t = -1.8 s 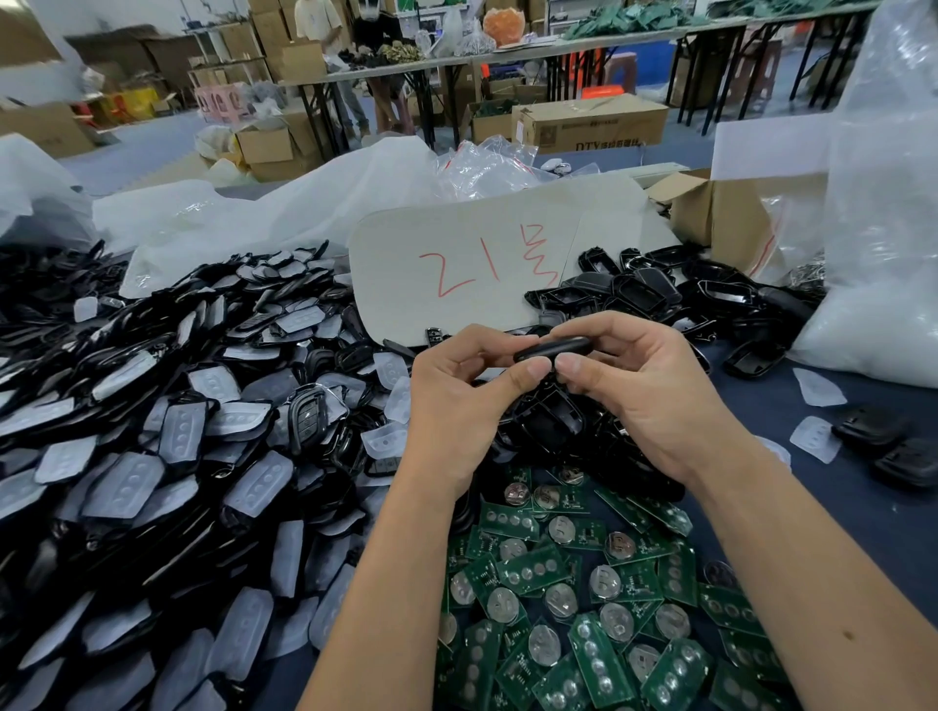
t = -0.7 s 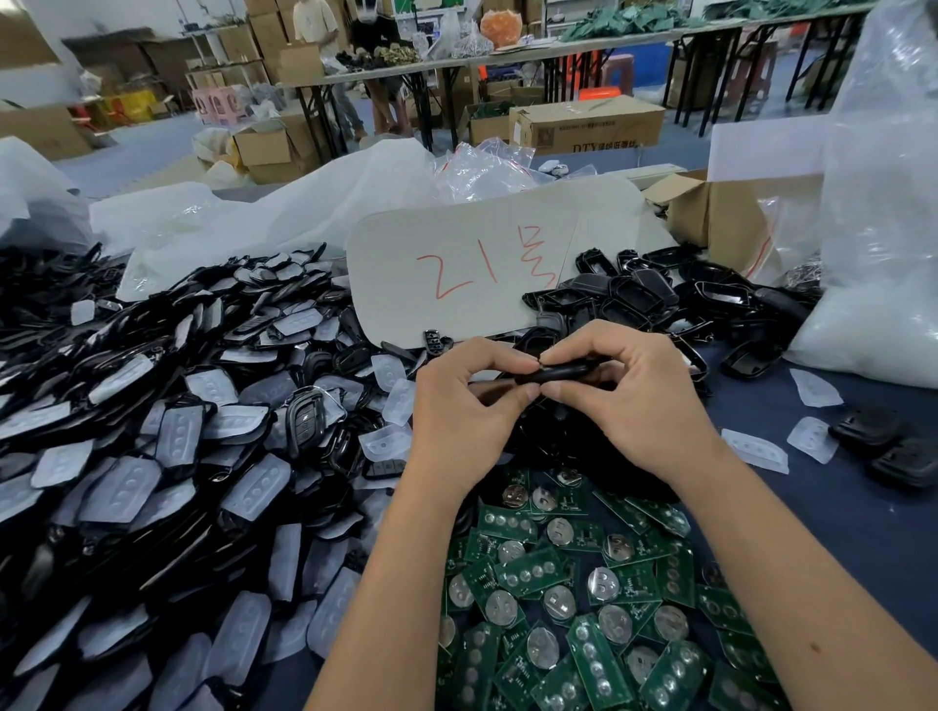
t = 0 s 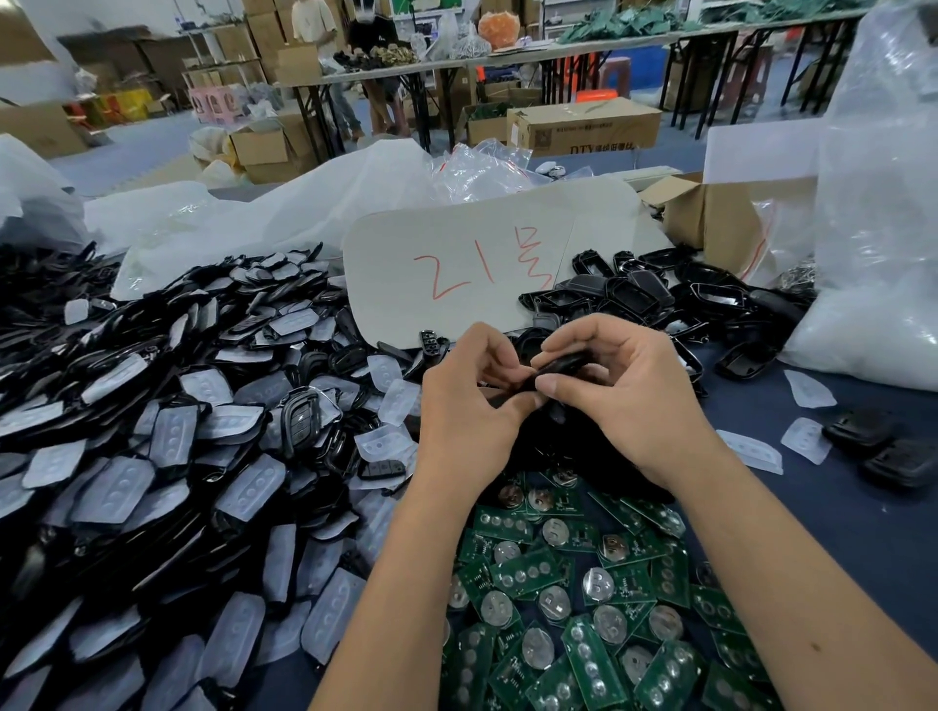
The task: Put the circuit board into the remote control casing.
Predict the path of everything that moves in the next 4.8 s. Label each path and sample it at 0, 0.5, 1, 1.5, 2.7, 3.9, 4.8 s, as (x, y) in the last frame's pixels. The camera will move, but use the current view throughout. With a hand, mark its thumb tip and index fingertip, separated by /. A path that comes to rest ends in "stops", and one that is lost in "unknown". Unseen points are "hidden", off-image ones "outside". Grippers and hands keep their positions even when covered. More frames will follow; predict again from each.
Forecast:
black assembled remote control: (554, 367) (551, 361) (519, 358) (526, 364) (525, 354) (535, 373) (777, 396)
left hand: (535, 397)/(513, 369) (545, 391)/(522, 349) (559, 385)/(530, 356) (560, 392)/(542, 358) (525, 374)/(493, 354) (493, 348)/(500, 372) (750, 399)/(760, 384)
right hand: (538, 385)/(547, 355) (532, 383)/(543, 339) (554, 335)/(548, 372) (551, 346)/(557, 382) (541, 356)/(549, 365) (524, 401)/(533, 349) (776, 423)/(783, 388)

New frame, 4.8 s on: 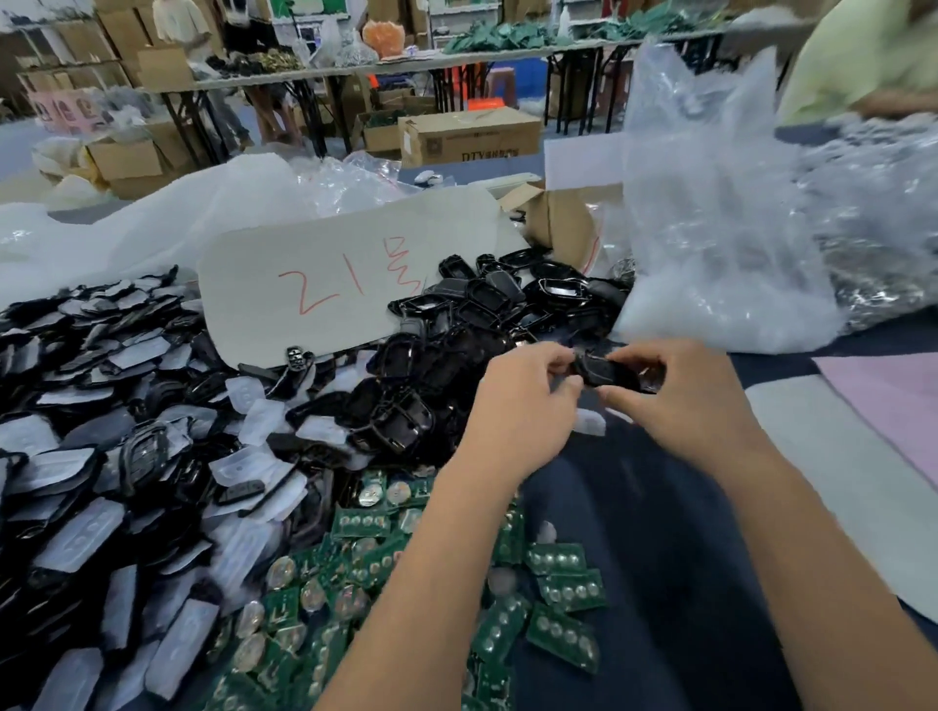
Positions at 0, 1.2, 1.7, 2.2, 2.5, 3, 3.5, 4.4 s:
black assembled remote control: (604, 371) hidden (703, 379) stops
black casing half: hidden (487, 445) (370, 373) (376, 379) (371, 375) (375, 378) (376, 379) (384, 387)
green circuit board: hidden (554, 452) (456, 344) (414, 349) (409, 338) (395, 358) (393, 362) (393, 379)
left hand: (570, 377)/(579, 362) (499, 458)/(505, 430) (375, 376)/(394, 348) (358, 366)/(328, 384) (364, 358)/(353, 380) (365, 363)/(362, 385) (368, 361)/(362, 384) (379, 383)/(363, 387)
right hand: (595, 393)/(599, 363) (543, 468)/(536, 447) (442, 337)/(446, 331) (418, 329)/(424, 329) (409, 335)/(420, 325) (394, 353)/(410, 348) (396, 351)/(409, 347) (383, 373)/(411, 370)

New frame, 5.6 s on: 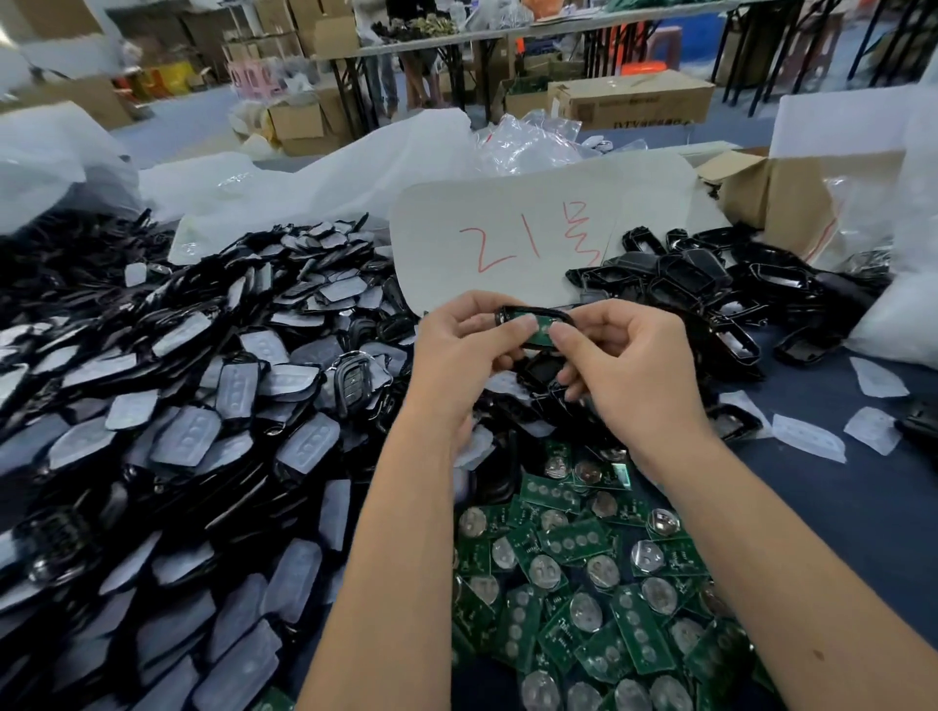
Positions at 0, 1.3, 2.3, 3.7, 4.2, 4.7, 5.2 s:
black casing half: (533, 323) (219, 294) (590, 342) (603, 341) (606, 347) (609, 350) (613, 344)
green circuit board: (539, 331) (243, 299) hidden hidden hidden hidden hidden
black casing cover with rubber button pad: hidden (378, 350) (598, 320) (605, 332) (608, 339) (611, 344) (615, 338)
left hand: (530, 329)/(521, 314) (209, 275)/(226, 273) (585, 324)/(590, 317) (590, 347)/(592, 327) (587, 334)/(594, 333) (590, 344)/(596, 339) (594, 339)/(604, 335)
right hand: (552, 326)/(564, 325) (393, 354)/(381, 347) (617, 339)/(611, 333) (633, 311)/(624, 318) (623, 325)/(628, 329) (620, 334)/(614, 326) (630, 323)/(622, 324)

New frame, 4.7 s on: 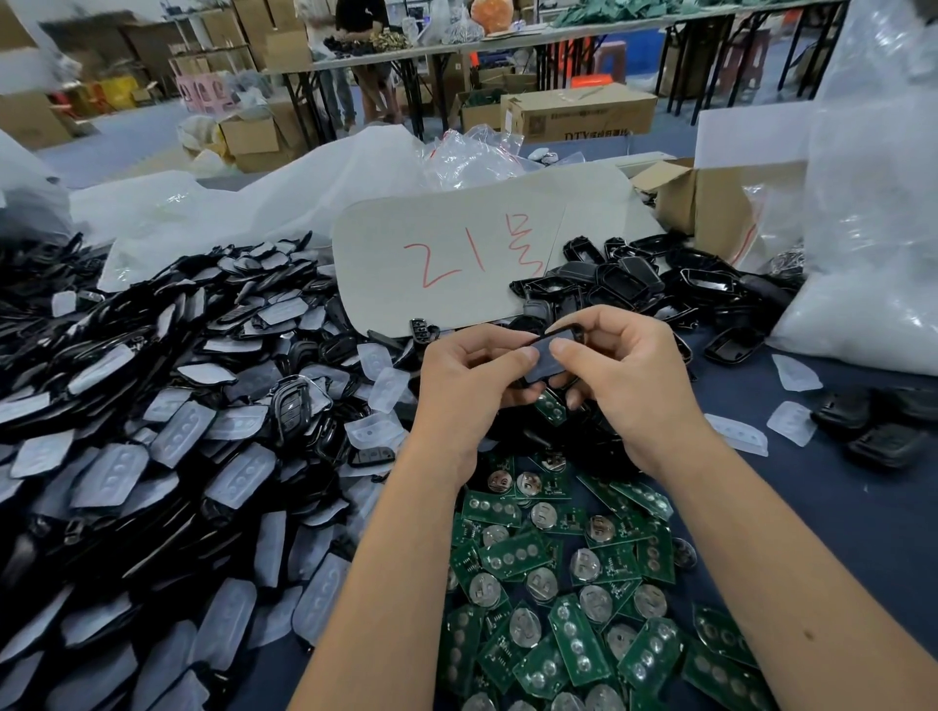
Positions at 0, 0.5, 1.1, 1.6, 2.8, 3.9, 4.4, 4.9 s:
black casing half: (547, 361) (549, 354) (545, 354) (541, 358) (529, 335) (543, 340) (536, 339) (524, 346)
black casing cover with rubber button pad: (548, 355) (551, 349) (546, 346) (541, 351) (529, 327) (544, 334) (536, 333) (524, 340)
left hand: (529, 356)/(533, 351) (531, 351)/(538, 346) (533, 355)/(536, 345) (528, 361)/(526, 351) (514, 341)/(520, 336) (530, 342)/(537, 350) (518, 339)/(522, 354) (512, 342)/(513, 348)
right hand: (557, 344)/(550, 337) (564, 333)/(556, 335) (558, 338)/(551, 337) (555, 343)/(546, 342) (548, 336)/(534, 332) (562, 344)/(564, 306) (551, 346)/(549, 318) (536, 351)/(539, 328)

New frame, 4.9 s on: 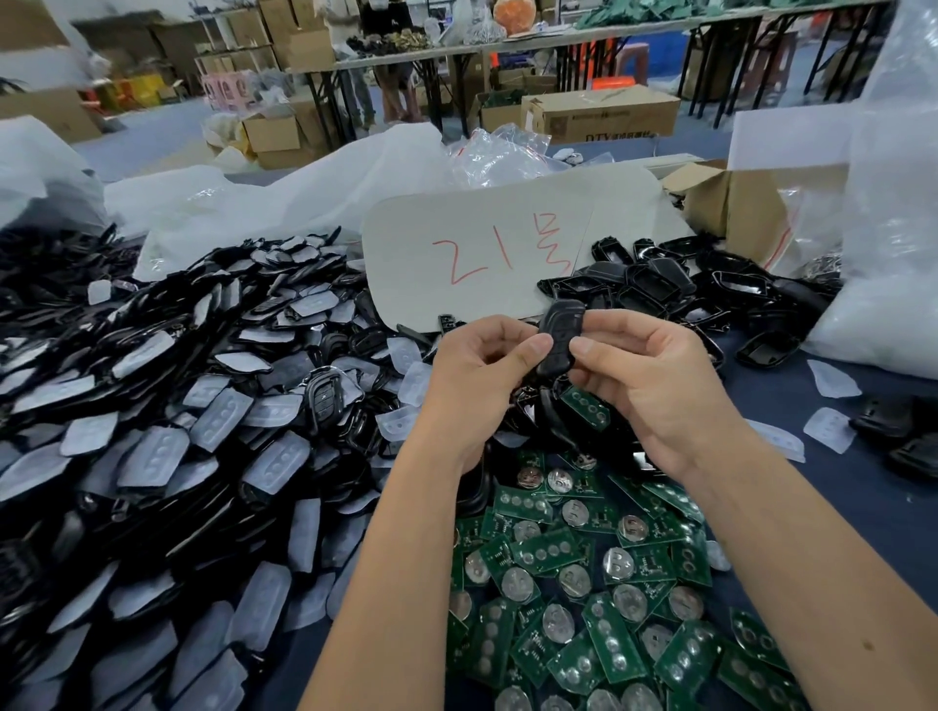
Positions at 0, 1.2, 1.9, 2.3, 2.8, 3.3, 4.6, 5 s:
black casing half: (558, 343) (568, 337) (577, 326) (583, 321) (587, 324) (597, 324) (547, 339) (561, 334)
black casing cover with rubber button pad: (558, 337) (568, 332) (577, 321) (583, 316) (587, 318) (606, 315) (600, 347) (600, 347)
left hand: (546, 339)/(548, 345) (544, 331)/(550, 346) (549, 348)/(552, 336) (555, 344)/(565, 336) (558, 341)/(570, 332) (577, 339)/(586, 326) (548, 351)/(561, 339) (565, 344)/(561, 341)
right hand: (570, 349)/(574, 326) (580, 343)/(587, 325) (590, 335)/(597, 316) (600, 332)/(597, 299) (607, 332)/(593, 308) (604, 313)/(606, 308) (617, 343)/(592, 326) (617, 341)/(592, 333)

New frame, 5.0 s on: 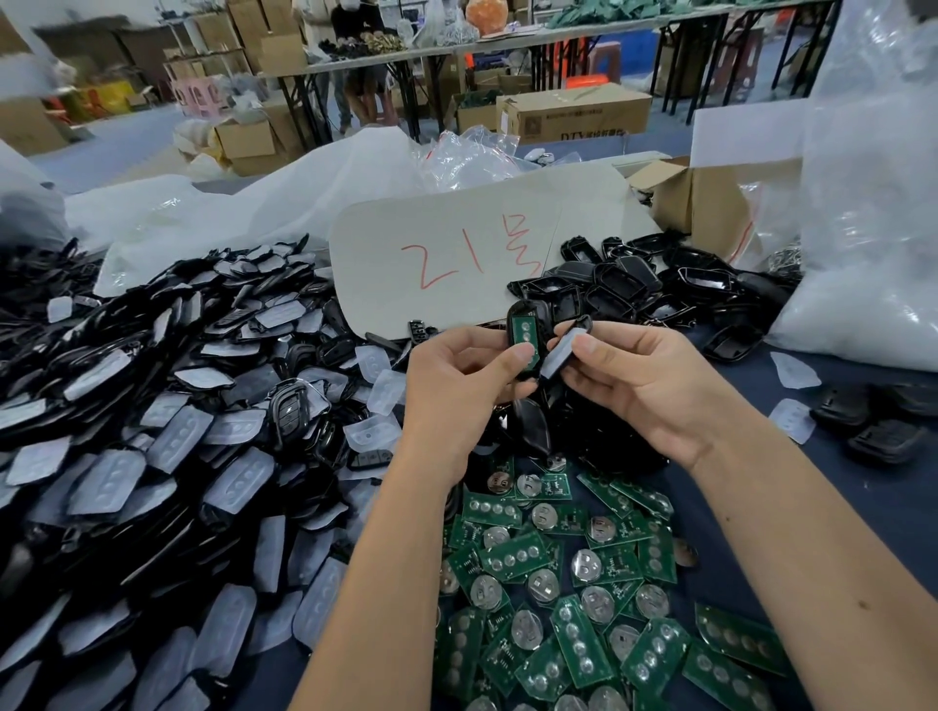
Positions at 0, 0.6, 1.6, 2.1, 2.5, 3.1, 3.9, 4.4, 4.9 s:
black casing half: (525, 337) (565, 353) (555, 369) (541, 331) (536, 346) (535, 341) (736, 384) (936, 380) outside
black casing cover with rubber button pad: (564, 349) (572, 344) (558, 363) (544, 328) (535, 340) (535, 335) (737, 379) (937, 374) outside
left hand: (529, 347)/(524, 344) (576, 372)/(582, 353) (546, 387)/(549, 358) (557, 370)/(538, 349) (545, 369)/(529, 348) (541, 360)/(538, 350) (720, 391)/(700, 380) (822, 420)/(825, 417) (645, 437)/(646, 414)
right hand: (579, 343)/(556, 335) (573, 333)/(570, 338) (564, 375)/(567, 351) (560, 348)/(560, 322) (563, 329)/(577, 372) (562, 329)/(574, 366) (722, 361)/(711, 387) (859, 368)/(843, 362) (687, 597)/(711, 549)

